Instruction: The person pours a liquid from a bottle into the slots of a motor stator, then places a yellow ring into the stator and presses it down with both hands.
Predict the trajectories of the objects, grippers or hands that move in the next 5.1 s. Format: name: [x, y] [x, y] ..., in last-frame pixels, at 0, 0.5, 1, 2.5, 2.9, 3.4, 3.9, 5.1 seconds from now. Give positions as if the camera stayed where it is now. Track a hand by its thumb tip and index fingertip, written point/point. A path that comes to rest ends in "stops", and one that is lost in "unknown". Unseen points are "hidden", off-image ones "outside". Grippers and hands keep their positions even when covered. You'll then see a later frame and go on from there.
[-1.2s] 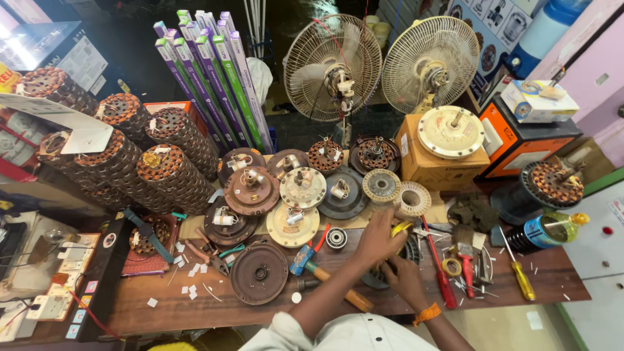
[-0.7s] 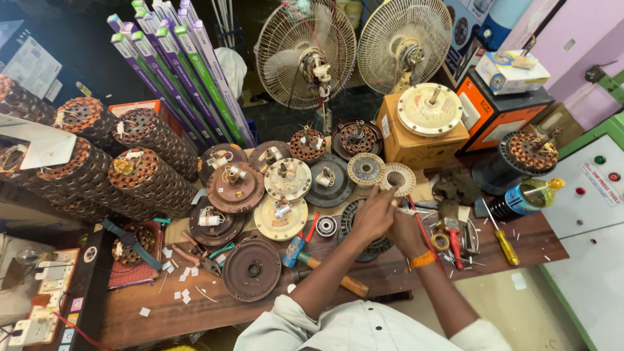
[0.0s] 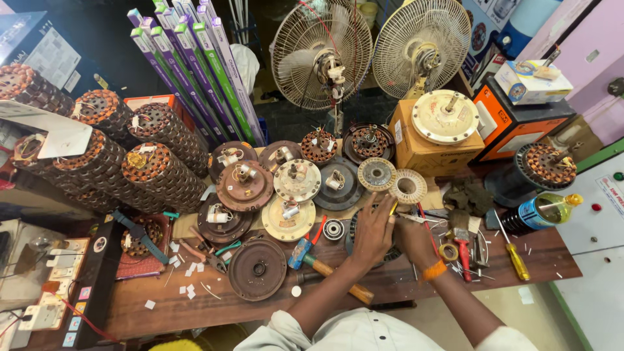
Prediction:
yellow ring: [393, 209] [387, 214] [386, 221] [381, 220] [384, 222] [390, 232] stops
left hand: [391, 217]/[391, 196] [383, 230]/[379, 206] [379, 237]/[374, 213] [366, 230]/[362, 212] [369, 236]/[366, 218] [378, 255]/[375, 236] stops
right hand: [390, 229]/[389, 226] [388, 230]/[385, 225] [386, 240]/[384, 235] [415, 261]/[410, 266] [430, 230]/[426, 222] [407, 244]/[399, 241] [414, 245]/[406, 242] [410, 248]/[402, 247]

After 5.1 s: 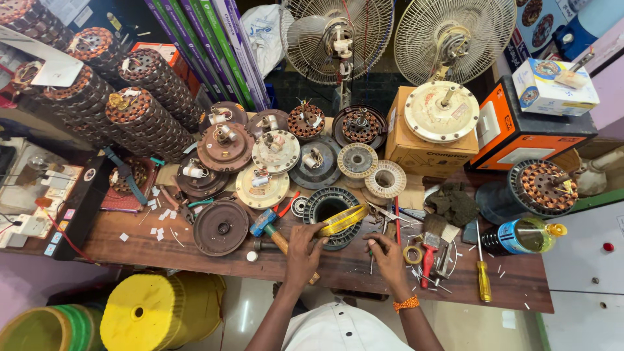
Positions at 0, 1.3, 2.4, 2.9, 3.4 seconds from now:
left hand: [327, 238]/[323, 223] [324, 251]/[322, 234] [325, 246]/[328, 230] [331, 272]/[332, 257] [304, 339]/[309, 333]
right hand: [369, 241]/[363, 238] [389, 250]/[382, 246] [350, 247]/[347, 235] [407, 260]/[398, 249] unknown

